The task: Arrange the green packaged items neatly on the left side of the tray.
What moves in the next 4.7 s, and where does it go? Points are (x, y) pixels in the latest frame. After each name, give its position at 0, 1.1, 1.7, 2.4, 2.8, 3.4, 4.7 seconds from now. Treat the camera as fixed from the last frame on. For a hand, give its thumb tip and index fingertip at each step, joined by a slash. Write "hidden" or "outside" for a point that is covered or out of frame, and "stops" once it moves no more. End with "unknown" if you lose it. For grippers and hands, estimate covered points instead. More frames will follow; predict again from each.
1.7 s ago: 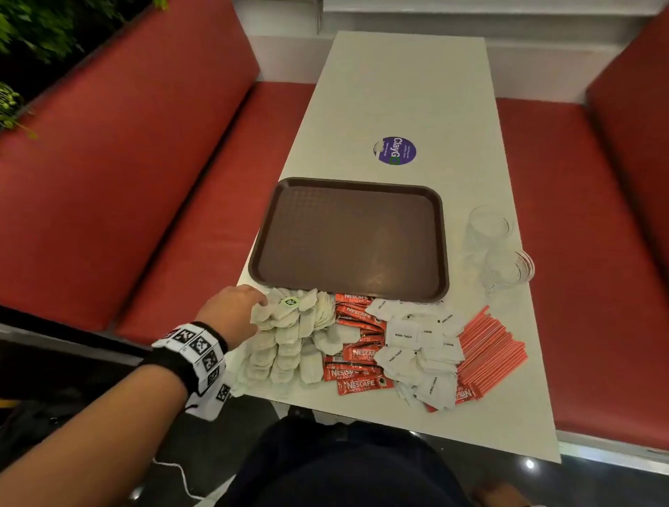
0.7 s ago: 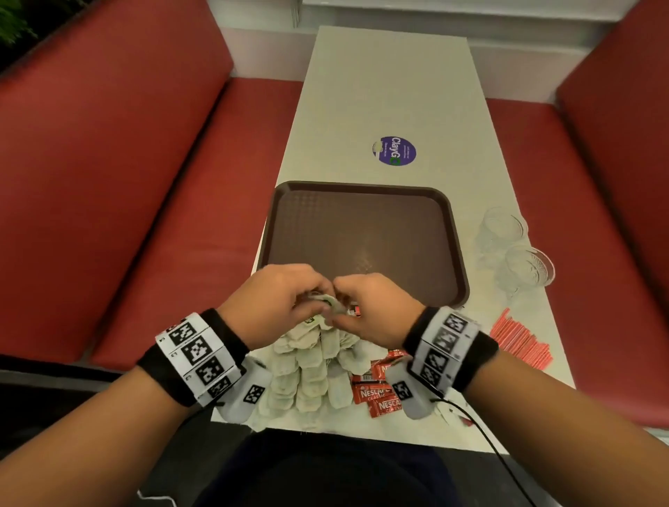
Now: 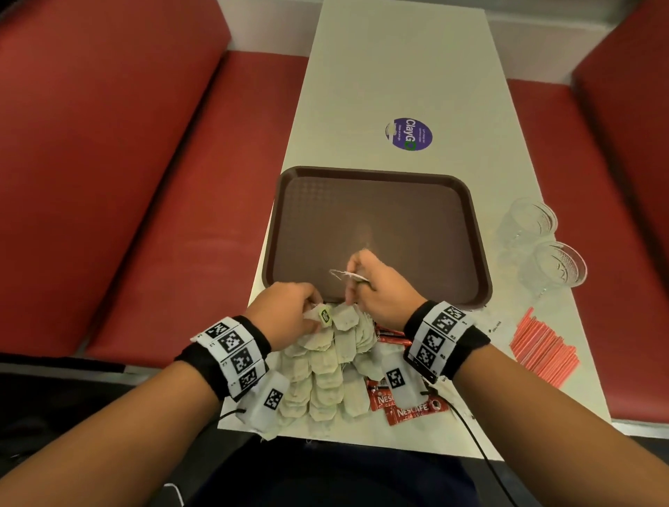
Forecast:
tea bag with green tag: (320, 315) (299, 182) (305, 180) (295, 174) (295, 174) hidden hidden
tea bag with green tag: (354, 277) (362, 268) (364, 259) (355, 240) (350, 226) (293, 185) (294, 186)
left hand: (321, 325)/(321, 304) (296, 184)/(293, 179) (297, 193)/(305, 191) (350, 210)/(344, 208) (344, 227)/(345, 223) (289, 181)/(287, 177) (307, 359)/(316, 335)
right hand: (363, 285)/(349, 278) (349, 269)/(354, 289) (369, 269)/(366, 280) (345, 235)/(349, 241) (341, 238)/(350, 238) (382, 303)/(379, 301) (340, 327)/(333, 319)

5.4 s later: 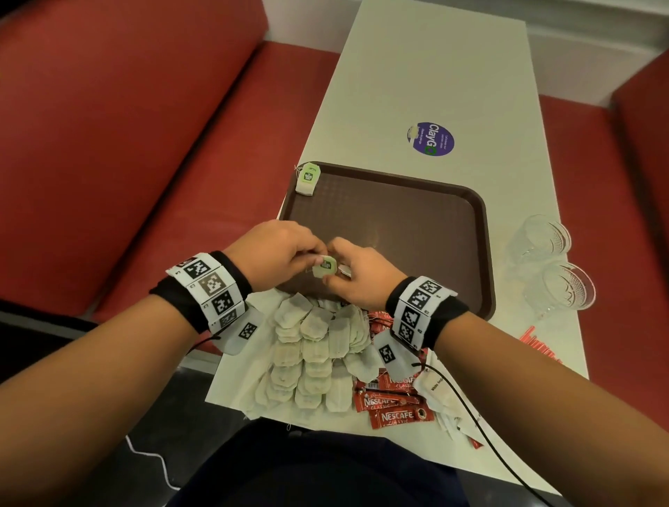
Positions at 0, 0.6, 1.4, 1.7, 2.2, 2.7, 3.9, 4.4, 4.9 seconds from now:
tea bag with green tag: (325, 267) (307, 191) (308, 194) (308, 187) (308, 171) hidden hidden hidden hidden
tea bag with green tag: (344, 271) (355, 235) (358, 236) (358, 226) (343, 217) (326, 202) hidden (302, 191) (302, 191)
tea bag with green tag: hidden hidden hidden hidden hidden hidden (315, 323) (315, 325) (320, 300)
tea bag with green tag: hidden hidden hidden hidden hidden hidden hidden (342, 316) (356, 277)
left hand: (321, 259)/(323, 259) (303, 191)/(301, 172) (311, 184)/(314, 182) (332, 171)/(329, 170) (344, 208)/(343, 208) (322, 197)/(323, 193) (321, 198)/(318, 197) (313, 338)/(322, 319) (322, 286)/(324, 288)
right hand: (325, 276)/(331, 267) (349, 243)/(351, 230) (362, 239)/(356, 238) (360, 224)/(357, 225) (338, 230)/(343, 225) (331, 233)/(336, 212) (345, 353)/(332, 320) (344, 324)/(347, 319) (343, 290)/(350, 278)

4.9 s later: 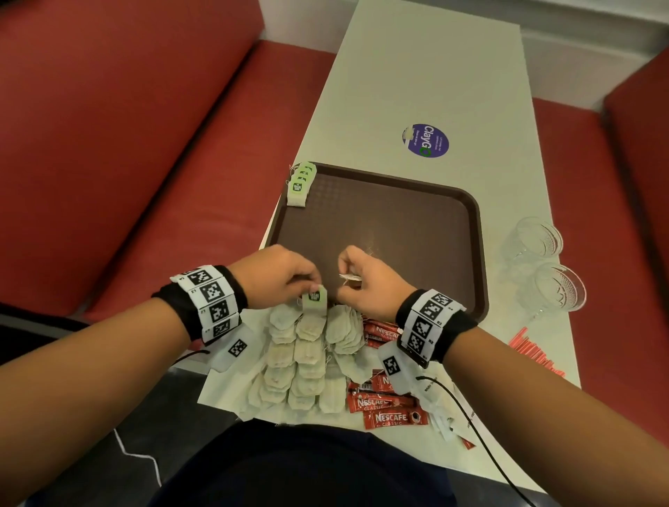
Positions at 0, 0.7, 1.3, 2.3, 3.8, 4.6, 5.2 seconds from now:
tea bag with green tag: (315, 301) (320, 230) (299, 195) hidden hidden hidden hidden
tea bag with green tag: (350, 278) (349, 239) (354, 231) (316, 213) (297, 202) stops
tea bag with green tag: hidden hidden hidden hidden (287, 320) (288, 321) (291, 296)
tea bag with green tag: hidden hidden hidden hidden (312, 332) (312, 329) (310, 308)
left hand: (317, 287)/(318, 288) (316, 236)/(315, 234) (302, 201)/(288, 191) (312, 204)/(312, 205) (294, 215)/(296, 200) (279, 331)/(289, 316) (283, 285)/(288, 286)
right hand: (337, 291)/(344, 279) (327, 242)/(333, 233) (349, 237)/(348, 240) (330, 229)/(330, 217) (329, 196)/(320, 182) (310, 341)/(305, 319) (312, 299)/(317, 299)

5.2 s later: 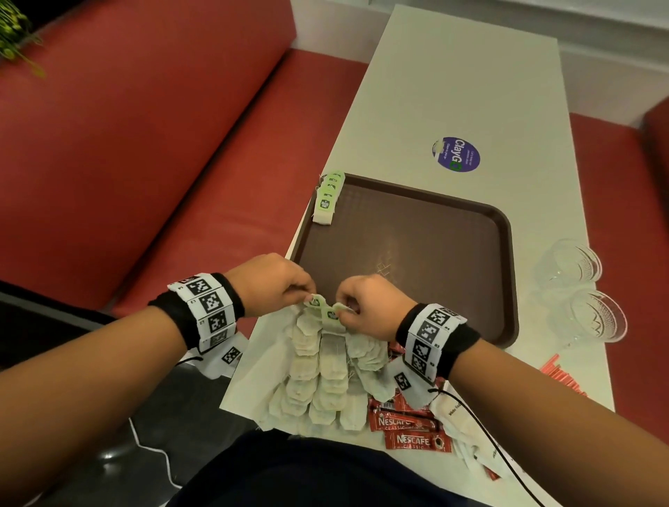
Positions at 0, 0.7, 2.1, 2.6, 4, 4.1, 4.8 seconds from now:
tea bag with green tag: (315, 306) (316, 226) hidden hidden hidden hidden hidden
tea bag with green tag: (332, 319) (357, 275) (362, 257) (350, 234) (323, 230) hidden hidden
tea bag with green tag: (343, 308) (369, 255) (385, 236) (372, 241) (371, 244) (373, 242) (318, 241)
left hand: (309, 296)/(314, 297) (315, 209)/(320, 207) (365, 255)/(356, 246) (348, 228)/(342, 224) (358, 206)/(344, 212) (369, 223)/(361, 221) (317, 230)/(315, 230)
right hand: (337, 312)/(343, 312) (362, 254)/(351, 256) (372, 234)/(370, 229) (347, 241)/(348, 239) (364, 244)/(367, 246) (364, 241)/(367, 244) (359, 327)/(357, 308)

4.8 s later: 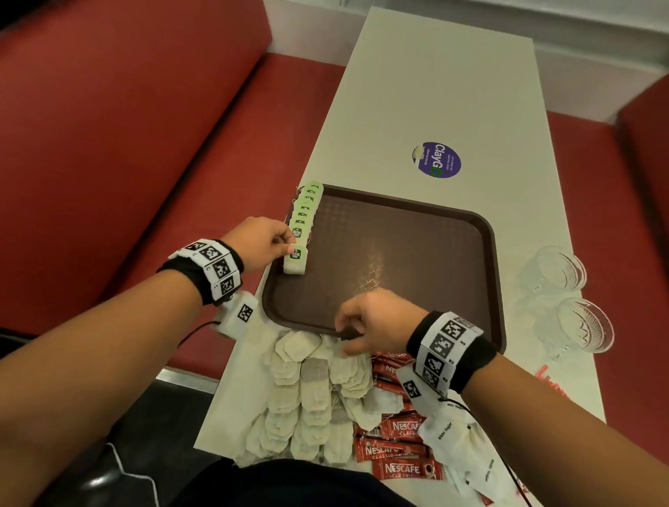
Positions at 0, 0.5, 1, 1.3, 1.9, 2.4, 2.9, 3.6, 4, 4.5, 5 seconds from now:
tea bag with green tag: hidden hidden (331, 341) (331, 328) (323, 310) (326, 308) (313, 277) (291, 256) (296, 257) hidden hidden
tea bag with green tag: hidden hidden (342, 354) (341, 347) (345, 326) (357, 295) (341, 285) (346, 284) (335, 293) (330, 272) (288, 268)
left hand: (294, 248)/(292, 248) (301, 230)/(291, 223) (320, 261)/(306, 261) (329, 334)/(329, 319) (324, 303)/(324, 303) (325, 303)/(327, 300) (310, 265)/(313, 266) (294, 240)/(295, 228) (294, 266)/(294, 250) (326, 264)/(324, 264) (283, 257)/(284, 255)
right hand: (340, 352)/(339, 331) (348, 379)/(335, 353) (339, 337)/(346, 339) (338, 328)/(340, 326) (361, 310)/(346, 306) (363, 290)/(351, 277) (318, 288)/(323, 282) (346, 288)/(338, 275) (337, 288)/(334, 279) (330, 285)/(335, 270) (337, 371)/(324, 356)

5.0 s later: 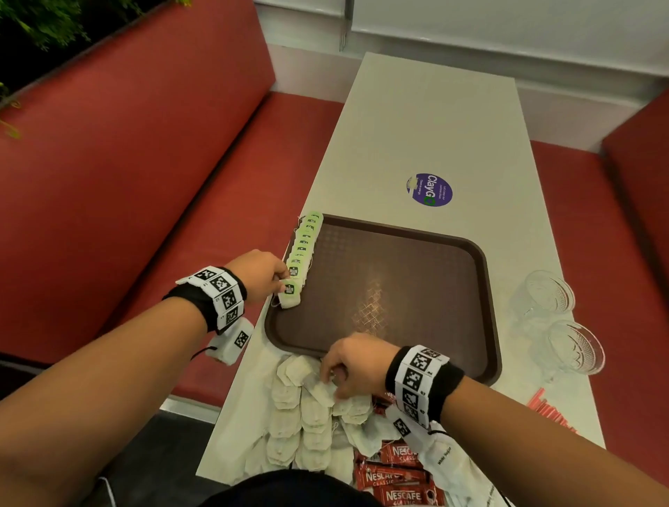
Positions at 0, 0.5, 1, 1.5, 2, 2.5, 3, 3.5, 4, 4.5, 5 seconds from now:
tea bag with green tag: (299, 369) (299, 369) (299, 369) (303, 374) (320, 365) (321, 331) (285, 306) (290, 299) hidden hidden hidden
tea bag with green tag: (321, 390) (317, 385) (343, 353) (347, 352) (354, 349) (345, 334) (350, 325) (348, 333) (343, 327) (330, 313) (287, 302)
left hand: (285, 283)/(285, 281) (306, 268)/(293, 266) (311, 298)/(303, 293) (294, 386)/(304, 368) (319, 348)/(319, 348) (322, 333)/(323, 330) (282, 301)/(282, 292) (296, 297)/(290, 285) (335, 310)/(329, 299) (322, 303)/(321, 303) (283, 289)/(281, 289)
right hand: (337, 395)/(324, 380) (329, 386)/(325, 387) (339, 363)/(358, 366) (345, 358)/(356, 357) (329, 369)/(330, 347) (319, 334)/(333, 343) (348, 333)/(350, 328) (346, 339)/(349, 339) (334, 328)/(345, 330) (336, 346)/(344, 328) (323, 420)/(315, 386)

